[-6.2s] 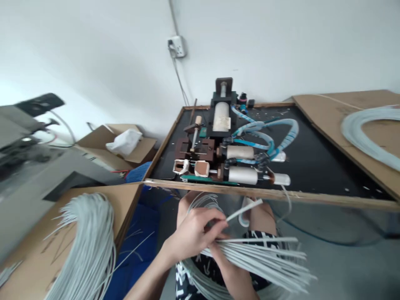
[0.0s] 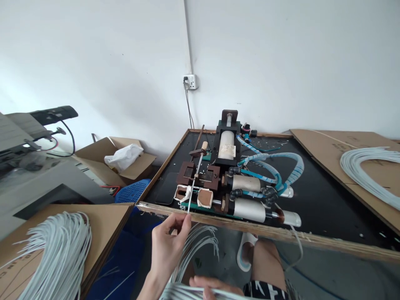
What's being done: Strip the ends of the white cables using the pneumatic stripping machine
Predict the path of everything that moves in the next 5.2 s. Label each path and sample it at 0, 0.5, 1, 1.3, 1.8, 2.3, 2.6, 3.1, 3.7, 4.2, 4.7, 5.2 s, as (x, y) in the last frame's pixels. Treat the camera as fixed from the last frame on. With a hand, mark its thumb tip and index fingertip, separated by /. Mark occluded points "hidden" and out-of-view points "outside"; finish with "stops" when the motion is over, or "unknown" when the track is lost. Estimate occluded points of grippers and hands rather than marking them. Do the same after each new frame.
single white cable: (189, 204) (189, 205) (228, 250) hidden hidden hidden hidden hidden hidden hidden hidden hidden
single white cable: hidden hidden hidden hidden (186, 210) (191, 197) (191, 196) (189, 197) hidden hidden hidden hidden
single white cable: hidden hidden hidden hidden hidden hidden hidden hidden hidden hidden (196, 218) (187, 208)
left hand: (191, 215)/(190, 227) (190, 215)/(189, 224) (207, 257)/(214, 251) outside/(247, 298) (185, 222)/(186, 224) (191, 205)/(192, 209) (191, 204)/(192, 210) (190, 207)/(191, 210) (236, 277)/(242, 257) outside (196, 242)/(197, 252) (184, 224)/(185, 233)

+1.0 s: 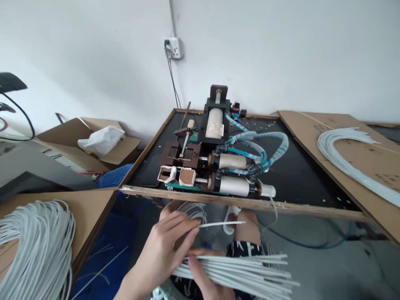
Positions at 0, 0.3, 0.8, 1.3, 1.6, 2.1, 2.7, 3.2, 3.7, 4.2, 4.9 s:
bundle of white cables: (222, 271) (231, 281) (219, 274) (220, 273) (221, 273) (219, 273) (230, 278) (231, 278) (219, 273) (217, 271) (219, 267)
single white cable: hidden hidden (171, 191) (176, 179) (176, 178) (175, 179) hidden hidden hidden hidden hidden
single white cable: hidden hidden hidden hidden hidden hidden hidden hidden (182, 199) (172, 190) (175, 190)
left hand: (193, 232)/(200, 226) (216, 267)/(228, 260) (171, 203)/(172, 205) (177, 186)/(178, 191) (177, 186)/(178, 191) (176, 188)/(177, 191) (219, 245)/(225, 229) (227, 264)/(235, 266) (182, 220)/(183, 228) (170, 205)/(171, 213) (178, 203)/(178, 213)
right hand: (192, 259)/(188, 254) (188, 266)/(187, 244) (195, 257)/(186, 251) (194, 258)/(186, 253) (195, 258)/(187, 253) (195, 260)/(187, 255) (193, 265)/(191, 258) (181, 250)/(181, 246) (194, 253)/(180, 243) (192, 253)/(180, 247) (192, 250)/(182, 250)

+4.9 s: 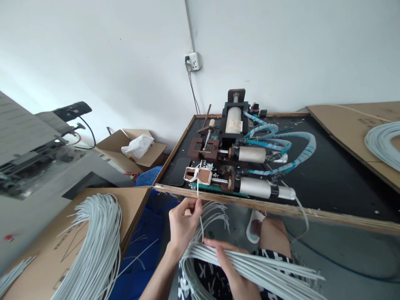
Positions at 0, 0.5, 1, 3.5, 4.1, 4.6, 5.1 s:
bundle of white cables: (241, 263) (244, 271) (257, 275) (239, 273) (241, 274) (240, 274) (244, 278)
left hand: (200, 199)/(201, 209) (197, 205)/(200, 216) (241, 264)/(253, 259) (196, 195)/(200, 200) (199, 190)/(202, 198) (197, 189)/(201, 199) (214, 225)/(221, 213)
right hand: (214, 243)/(205, 242) (214, 252)/(208, 245) unknown

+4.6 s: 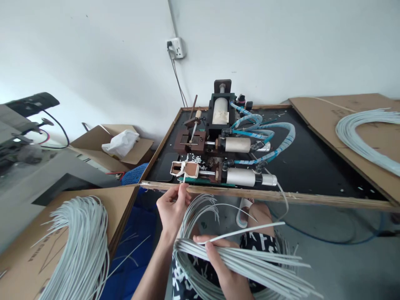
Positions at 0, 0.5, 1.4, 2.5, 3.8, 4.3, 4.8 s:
bundle of white cables: (228, 258) (232, 261) (229, 260) (226, 256) (243, 270) (238, 263) (237, 267)
single white cable: (247, 230) (239, 231) (187, 181) (184, 180) hidden hidden hidden
single white cable: hidden hidden hidden hidden hidden (242, 217) (230, 208)
left hand: (185, 183)/(190, 193) (203, 217)/(210, 205) (187, 194)/(189, 196) (185, 190)/(187, 192) (231, 262)/(239, 261) (220, 232)/(223, 235) (216, 233)/(218, 222)

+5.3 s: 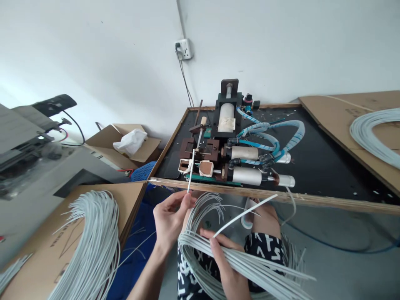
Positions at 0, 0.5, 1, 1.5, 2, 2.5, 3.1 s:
single white cable: (244, 213) (243, 211) (243, 211) (242, 210) (234, 216) (213, 184) (192, 176)
left hand: (191, 197)/(193, 198) (191, 195)/(192, 197) (191, 193)/(193, 198) (189, 192)/(190, 196) (217, 220)/(227, 211) (207, 205)/(213, 214) (192, 190)/(194, 200)

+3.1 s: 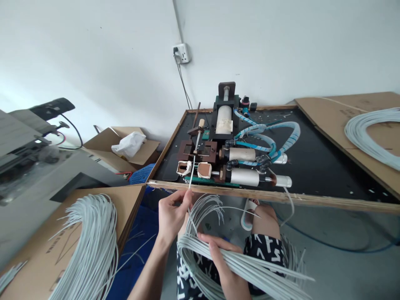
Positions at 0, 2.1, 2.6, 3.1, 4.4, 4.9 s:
bundle of white cables: (231, 260) (243, 268) (242, 248) (236, 251) (232, 262) (251, 266)
left hand: (191, 191)/(193, 202) (240, 252)/(247, 256) (230, 245)/(236, 244) (195, 192)/(198, 193) (192, 191)/(196, 194) (246, 261)/(255, 265)

